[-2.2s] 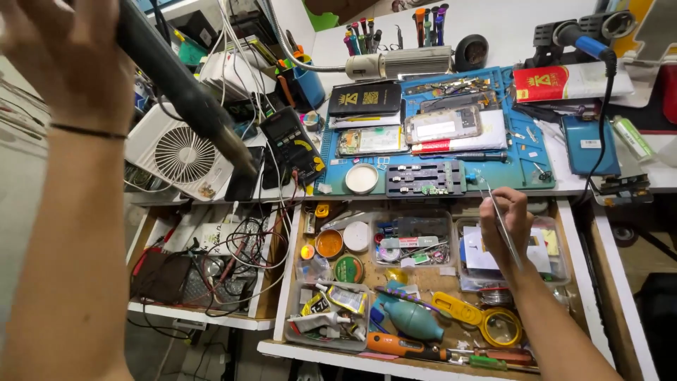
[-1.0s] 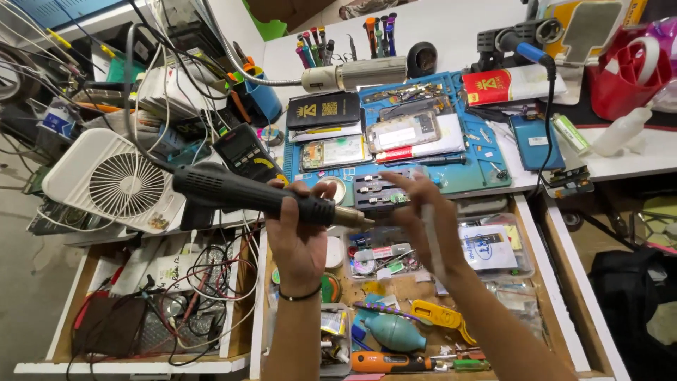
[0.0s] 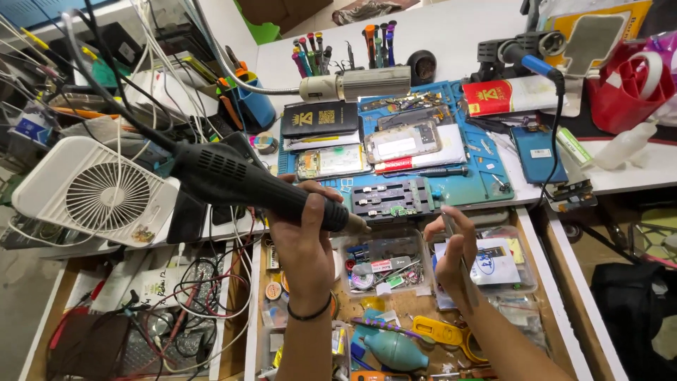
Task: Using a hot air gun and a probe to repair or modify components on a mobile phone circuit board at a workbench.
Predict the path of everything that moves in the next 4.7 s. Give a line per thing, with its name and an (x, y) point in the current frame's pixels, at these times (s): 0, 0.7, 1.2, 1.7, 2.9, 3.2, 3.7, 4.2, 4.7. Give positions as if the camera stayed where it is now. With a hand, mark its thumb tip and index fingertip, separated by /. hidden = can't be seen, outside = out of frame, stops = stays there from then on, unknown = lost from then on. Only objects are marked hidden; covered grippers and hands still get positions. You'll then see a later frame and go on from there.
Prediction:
black hot air gun: (264, 190) (248, 190) (253, 188) (254, 193) (261, 327) (321, 213) (333, 174) (367, 173) (357, 169)
thin metal probe (tweezers): (461, 259) (470, 219) (493, 211) (490, 202) (469, 204) (481, 199) (476, 202) (477, 203) (467, 203)
left hand: (316, 196)/(290, 178) (291, 193)/(270, 175) (297, 192)/(278, 173) (279, 198)/(274, 175) (331, 300)/(296, 289) (381, 209)/(360, 194) (382, 181)/(355, 162) (408, 200)/(378, 173) (402, 193)/(374, 166)
right hand: (465, 234)/(448, 210) (460, 212)/(445, 203) (469, 205)/(461, 204) (474, 199)/(465, 205) (466, 199)/(460, 201) (472, 195)/(467, 195) (460, 198)/(461, 198) (467, 197)/(470, 198) (458, 200)/(461, 201)

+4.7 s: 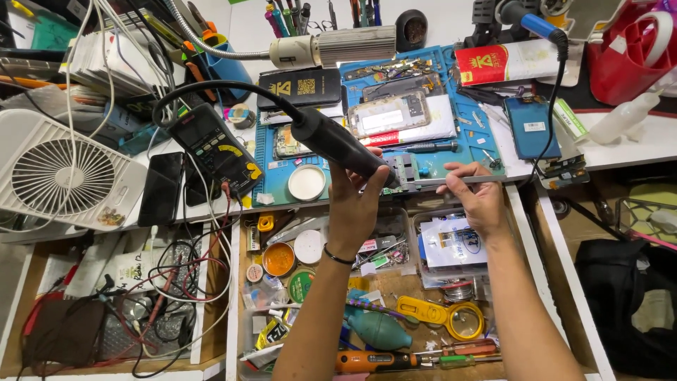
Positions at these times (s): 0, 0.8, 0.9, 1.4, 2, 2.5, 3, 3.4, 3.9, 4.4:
black hot air gun: (338, 144) (352, 141) (354, 139) (358, 140) (363, 131) (370, 134) (376, 128) stops
left hand: (387, 171)/(357, 141) (396, 169)/(365, 135) (395, 170)/(364, 135) (399, 170)/(371, 138) (394, 170)/(353, 134) (401, 172)/(362, 133) stops

